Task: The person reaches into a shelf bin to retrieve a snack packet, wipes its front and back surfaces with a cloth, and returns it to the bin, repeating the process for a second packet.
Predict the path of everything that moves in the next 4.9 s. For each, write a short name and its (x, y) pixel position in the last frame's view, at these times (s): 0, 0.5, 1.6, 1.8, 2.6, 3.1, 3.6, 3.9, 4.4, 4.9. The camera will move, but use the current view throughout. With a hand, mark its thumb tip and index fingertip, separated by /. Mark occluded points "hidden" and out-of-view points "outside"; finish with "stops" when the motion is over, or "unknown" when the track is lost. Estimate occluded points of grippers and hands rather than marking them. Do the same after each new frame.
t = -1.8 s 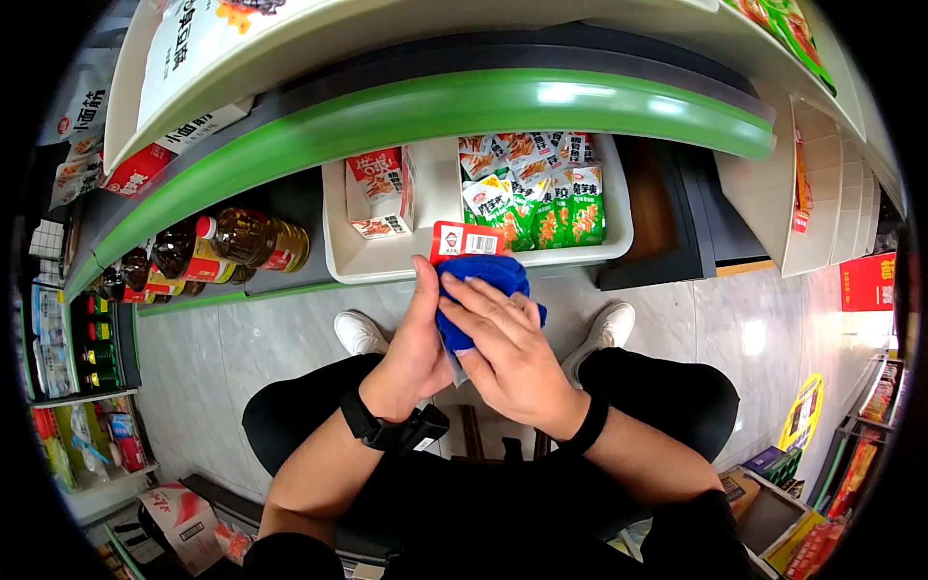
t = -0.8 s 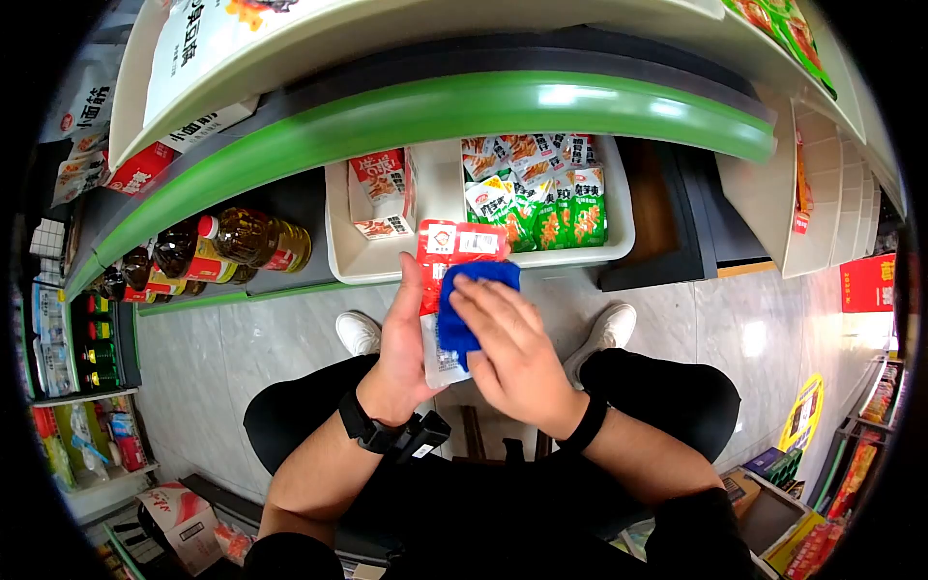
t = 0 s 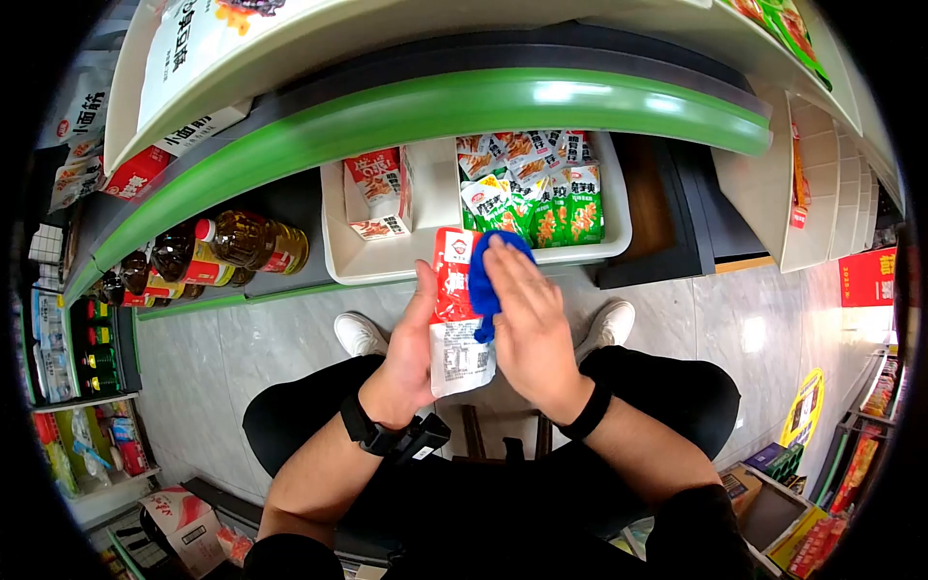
red and white snack packet: (461, 312) (466, 317) (440, 290) (444, 289) (447, 281) (475, 315) (482, 319) (478, 317) (484, 322) (488, 332)
blue cloth: (489, 275) (461, 308) (498, 280) (504, 282) (493, 325) (514, 300) (525, 289) (521, 290) (541, 294) (520, 290)
left hand: (409, 258)/(488, 261) (420, 264)/(497, 266) (373, 241)/(457, 233) (385, 237)/(460, 230) (416, 246)/(455, 238) (502, 332)/(511, 294) (495, 325)/(507, 291) (492, 326)/(503, 295) (497, 333)/(509, 296) (508, 332)/(519, 301)
right hand: (500, 314)/(491, 252) (490, 328)/(457, 277) (516, 288)/(499, 233) (522, 286)/(503, 235) (508, 306)/(491, 271) (496, 329)/(485, 293) (526, 282)/(528, 242) (509, 295)/(535, 242) (532, 259)/(546, 234) (505, 302)/(550, 260)

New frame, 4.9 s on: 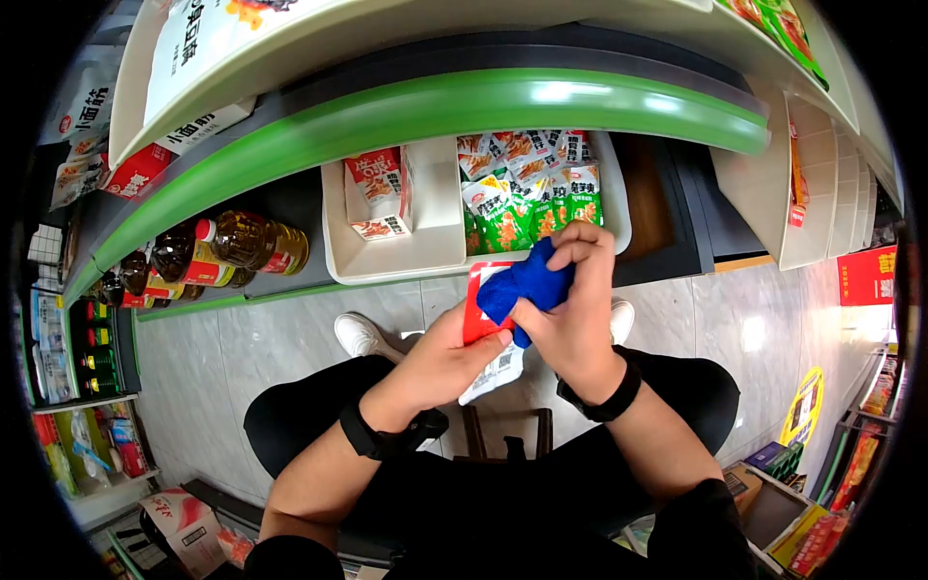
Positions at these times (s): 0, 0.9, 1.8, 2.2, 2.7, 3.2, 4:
red and white snack packet: (490, 331) (480, 298) (489, 272) (487, 331) (482, 303) (429, 261) (429, 254)
blue cloth: (522, 289) (561, 274) (501, 315) (505, 302) (528, 291) (499, 322) (519, 320)
left hand: (511, 330)/(521, 300) (484, 306)/(490, 271) (474, 319)/(500, 283) (499, 349)/(511, 282) (481, 303)/(487, 264) (409, 251)/(419, 221) (383, 225)/(393, 214)
right hand: (507, 300)/(551, 258) (586, 219)/(568, 224) (497, 307)/(517, 274) (501, 309)/(525, 277) (519, 262)/(541, 254) (478, 308)/(495, 283) (507, 304)/(514, 309)

